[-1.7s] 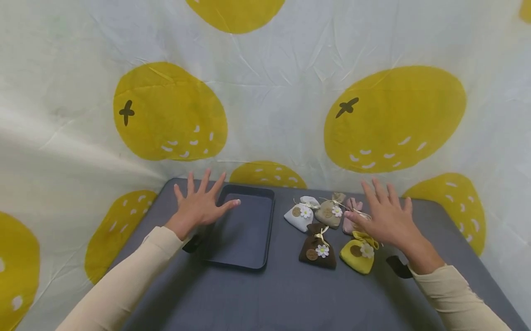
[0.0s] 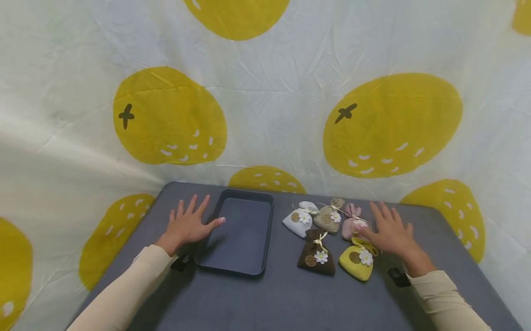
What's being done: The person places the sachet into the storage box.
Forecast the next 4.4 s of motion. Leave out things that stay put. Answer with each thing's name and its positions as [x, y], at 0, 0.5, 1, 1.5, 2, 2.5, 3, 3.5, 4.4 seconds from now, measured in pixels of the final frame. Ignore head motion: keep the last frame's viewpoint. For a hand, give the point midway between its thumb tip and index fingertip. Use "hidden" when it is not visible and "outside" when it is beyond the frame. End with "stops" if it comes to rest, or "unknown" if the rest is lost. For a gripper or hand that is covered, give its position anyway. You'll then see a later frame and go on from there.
pink sachet: [353, 226] [353, 226] [353, 228] [356, 224] [350, 216] [335, 210] [318, 206] [297, 206] [270, 200]
left hand: [219, 207] [220, 212] [212, 223] [212, 228] stops
right hand: [370, 216] [365, 222] [369, 229] [371, 226] [365, 216] [348, 210] [329, 207] [311, 205] [284, 200]

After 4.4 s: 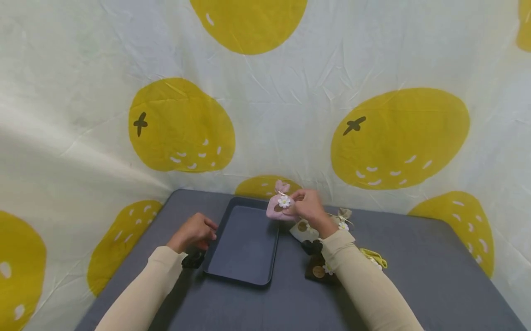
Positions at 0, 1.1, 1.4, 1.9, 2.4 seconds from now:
pink sachet: [280, 206] [253, 200] [251, 200] [246, 201] [244, 200]
right hand: [292, 208] [266, 202] [263, 201] [260, 201] [258, 201]

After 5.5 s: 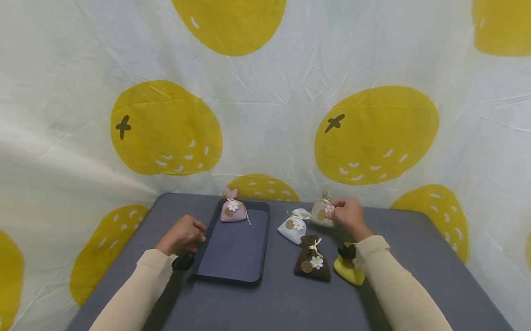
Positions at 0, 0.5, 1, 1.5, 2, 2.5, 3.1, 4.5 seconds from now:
beige sachet: [324, 212] [324, 204] [314, 200] [299, 195] [286, 193] [274, 194] [265, 194] [257, 202]
right hand: [335, 212] [336, 201] [326, 198] [311, 193] [298, 192] [285, 193] [275, 192] [267, 201]

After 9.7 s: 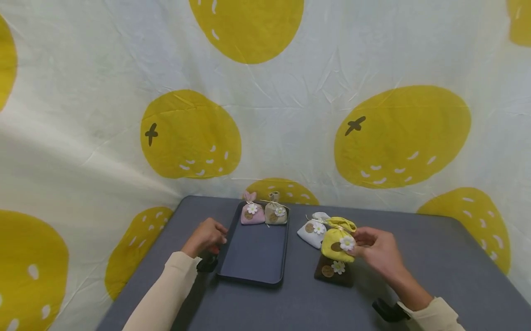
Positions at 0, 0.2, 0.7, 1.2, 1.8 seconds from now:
yellow sachet: [339, 244] [332, 240] [309, 231] [292, 224] hidden
right hand: [356, 245] [348, 241] [324, 231] [306, 223] unknown

